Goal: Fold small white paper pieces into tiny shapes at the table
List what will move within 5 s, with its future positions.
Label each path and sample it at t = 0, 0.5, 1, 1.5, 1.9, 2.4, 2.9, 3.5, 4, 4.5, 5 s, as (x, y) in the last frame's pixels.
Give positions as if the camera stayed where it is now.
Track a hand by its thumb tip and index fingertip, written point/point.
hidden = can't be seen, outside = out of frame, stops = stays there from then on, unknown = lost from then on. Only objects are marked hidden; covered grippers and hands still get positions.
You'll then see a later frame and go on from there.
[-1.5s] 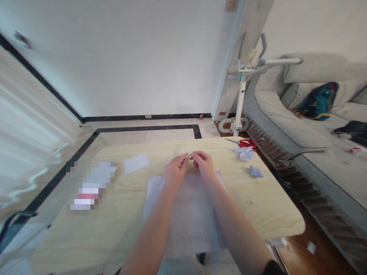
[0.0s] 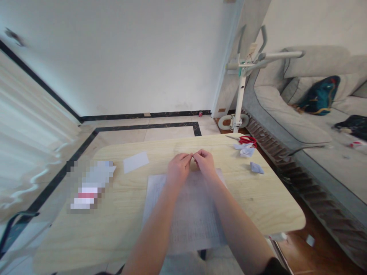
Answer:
small folded white paper: (193, 156) (185, 154) (186, 154) (190, 155) stops
left hand: (191, 159)/(194, 155) (187, 155)/(187, 151) (190, 155)/(188, 150) (190, 156)/(194, 161) (186, 154)/(190, 160) (189, 156)/(192, 162) (190, 157)/(192, 163) (188, 157)/(185, 169) stops
right hand: (194, 156)/(196, 160) (191, 153)/(189, 153) (190, 155)/(189, 155) (192, 153)/(195, 157) (189, 154)/(189, 155) (191, 152)/(195, 157) (193, 152)/(197, 157) (189, 153)/(193, 163) (187, 155)/(191, 165) (190, 154)/(193, 165) (190, 153)/(194, 166)

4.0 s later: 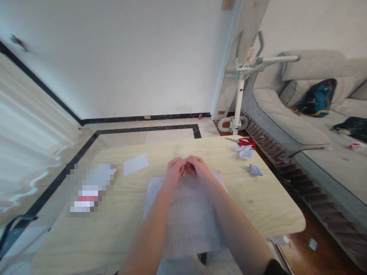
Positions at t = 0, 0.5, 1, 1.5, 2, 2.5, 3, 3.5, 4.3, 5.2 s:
left hand: (185, 161)/(180, 171) (186, 162)/(181, 171) (186, 159)/(182, 171) (185, 157)/(182, 169) (180, 157)/(183, 166) (188, 159)/(187, 153) (188, 157)/(187, 153) (189, 158)/(190, 156) (185, 159)/(188, 154) (185, 159)/(185, 158)
right hand: (187, 157)/(191, 168) (189, 156)/(192, 167) (189, 155)/(194, 169) (191, 153)/(194, 168) (192, 155)/(195, 165) (192, 156)/(197, 166) (189, 156)/(194, 160) unknown

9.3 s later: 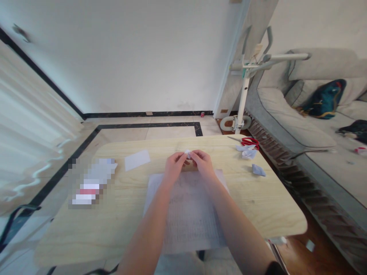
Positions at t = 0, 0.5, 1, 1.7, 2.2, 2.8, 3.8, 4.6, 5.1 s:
right hand: (191, 153)/(191, 157) (192, 154)/(194, 158) (192, 154)/(195, 160) (192, 154)/(195, 161) (188, 158)/(184, 157) (191, 153)/(188, 150) (189, 156)/(188, 151) (189, 155)/(188, 149) (189, 157)/(188, 155)

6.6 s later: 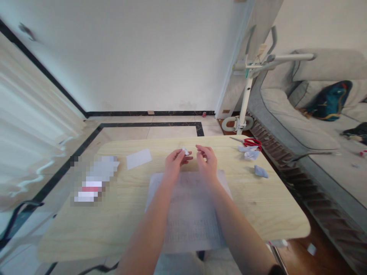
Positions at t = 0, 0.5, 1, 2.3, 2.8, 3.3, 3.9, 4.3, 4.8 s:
left hand: (184, 151)/(187, 152) (186, 152)/(188, 154) (187, 152)/(189, 154) (187, 152)/(188, 151) (189, 154)/(190, 153) (188, 154)/(191, 158) (189, 155)/(192, 156) (189, 153)/(189, 155) (190, 155)/(190, 158)
right hand: (199, 154)/(194, 147) (190, 159)/(188, 154) (191, 154)/(190, 155) (190, 156)/(189, 155) (192, 155)/(191, 155) (193, 156)/(191, 154) (193, 153)/(191, 154) (192, 153)/(191, 156) (194, 151)/(194, 159)

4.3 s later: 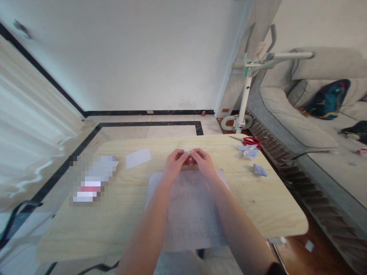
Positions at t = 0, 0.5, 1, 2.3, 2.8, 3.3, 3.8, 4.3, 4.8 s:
left hand: (188, 152)/(189, 154) (190, 154)/(190, 157) (190, 155)/(191, 151) (187, 153)/(189, 154) (186, 152)/(188, 153) (180, 148)/(182, 149) (181, 149)/(182, 149) (180, 148)/(182, 148) (186, 152)/(188, 153)

